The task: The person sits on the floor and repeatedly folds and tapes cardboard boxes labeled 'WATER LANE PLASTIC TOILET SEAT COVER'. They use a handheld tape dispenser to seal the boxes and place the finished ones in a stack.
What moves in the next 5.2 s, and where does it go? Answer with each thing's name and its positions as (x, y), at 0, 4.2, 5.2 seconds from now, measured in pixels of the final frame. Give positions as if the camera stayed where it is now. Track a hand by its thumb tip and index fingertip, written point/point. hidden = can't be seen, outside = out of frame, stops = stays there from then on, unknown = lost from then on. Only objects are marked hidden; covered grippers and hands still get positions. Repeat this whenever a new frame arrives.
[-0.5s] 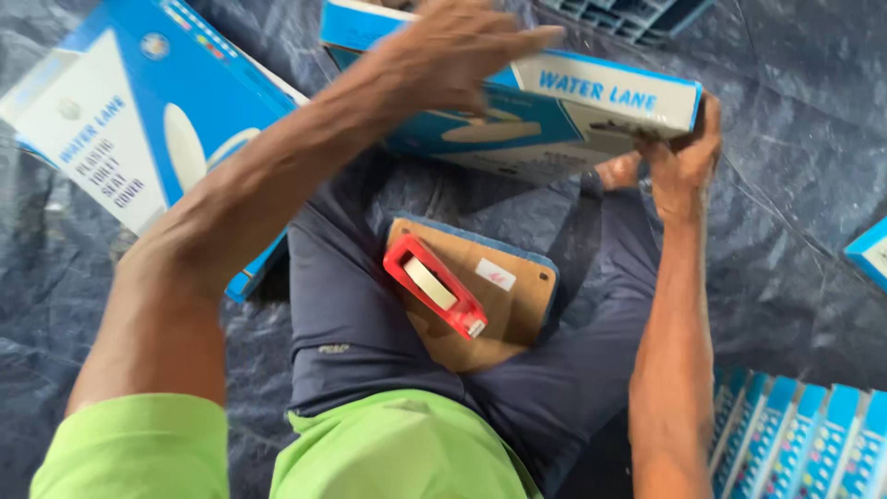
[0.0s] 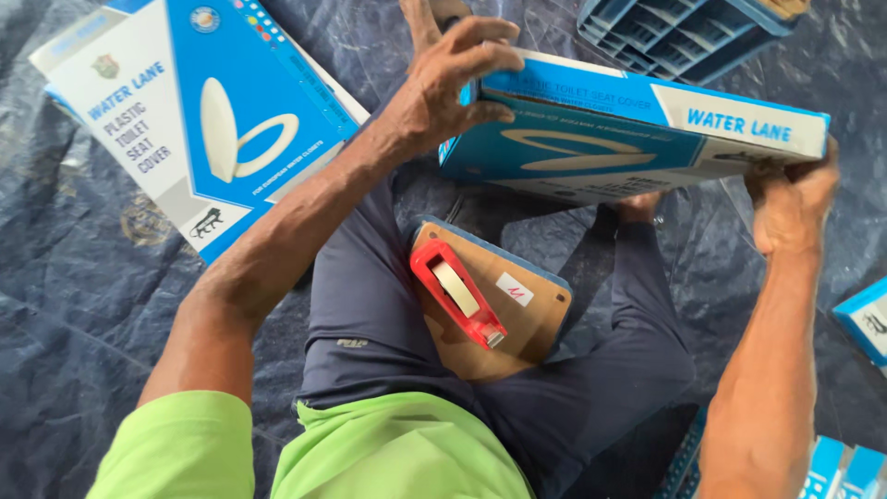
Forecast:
blue and white toilet seat cover box: (631, 132) (618, 133) (573, 123)
strip of clear tape: hidden (569, 235) (510, 130)
left hand: (500, 119)/(510, 66) (506, 119)/(512, 96) (492, 114)/(518, 85)
right hand: (746, 172)/(784, 140) (638, 240)/(579, 241) (588, 93)/(532, 126)

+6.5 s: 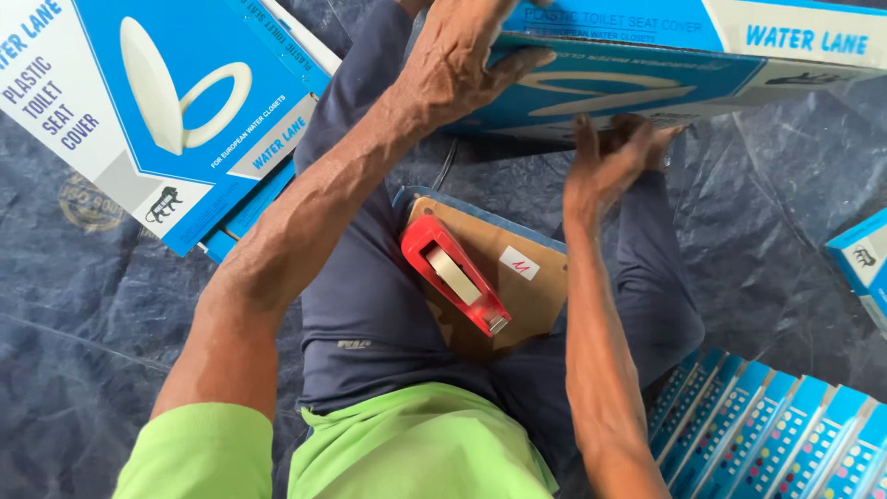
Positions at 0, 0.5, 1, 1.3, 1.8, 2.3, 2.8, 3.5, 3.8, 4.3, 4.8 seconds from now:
blue and white toilet seat cover box: (665, 67) (659, 55) (667, 69) (643, 69) (678, 156) outside hidden hidden hidden hidden hidden
blue and white toilet seat cover box: (152, 94) (152, 94) (152, 94) (152, 94) (152, 94) (152, 94) (152, 94) (152, 94) (152, 94) (89, 70) outside
right hand: (576, 105)/(614, 108) (521, 47)/outside (544, 46)/outside (511, 78)/outside (648, 164)/(649, 123) outside outside (642, 202)/(667, 187) (612, 139)/(631, 125) (586, 85)/(600, 73) (622, 140)/(633, 125)

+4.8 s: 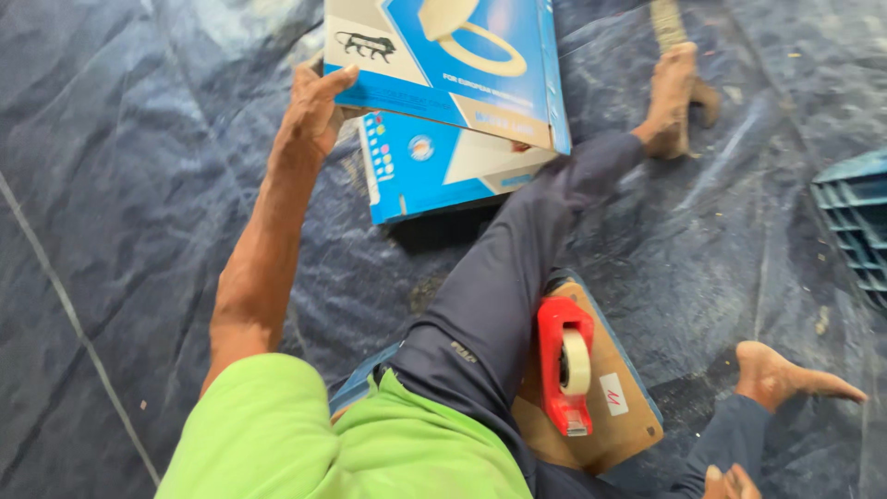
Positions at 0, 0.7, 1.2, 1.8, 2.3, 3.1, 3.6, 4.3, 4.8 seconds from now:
blue and white toilet seat cover box: (443, 58) outside (825, 393) (759, 405) (750, 394) (722, 397) (730, 404) (745, 408) (726, 417)
left hand: (357, 73)/(364, 54) (691, 436)/(705, 422) (763, 405)/(826, 379) (770, 399)/(854, 401) (755, 405)/(822, 411) (758, 382)/(752, 373) (735, 372)/(768, 379) (717, 377)/(736, 355) (715, 360)/(724, 333)
right hand: (734, 388)/(749, 385) outside outside outside/(854, 458) (871, 487)/(860, 478) (816, 469)/(834, 486) (822, 487)/outside outside outside

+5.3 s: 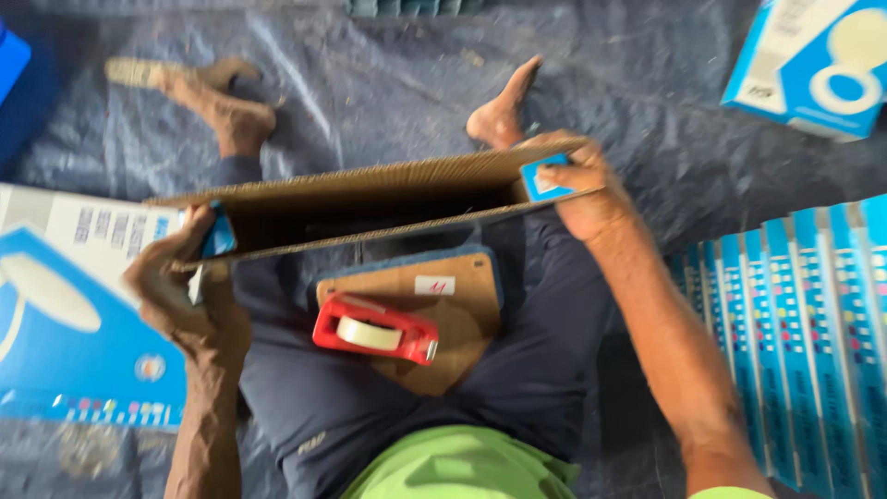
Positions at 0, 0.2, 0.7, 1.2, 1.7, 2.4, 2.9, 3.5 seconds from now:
blue and white toilet seat cover box: (388, 205) (361, 224) (339, 211) (377, 205) (393, 202) (390, 192) stops
left hand: (229, 260)/(192, 249) (217, 262)/(178, 250) (217, 246)/(173, 200) (226, 273)/(200, 232) (212, 246)/(244, 228) (219, 209)/(201, 178) (225, 195)/(218, 173) (204, 196)/(219, 189)
right hand: (549, 174)/(533, 151) (557, 171)/(541, 153) (544, 190)/(521, 180) (592, 209)/(554, 169) (589, 201)/(574, 172) (555, 159)/(566, 120) (550, 150)/(555, 127) (561, 145)/(569, 147)

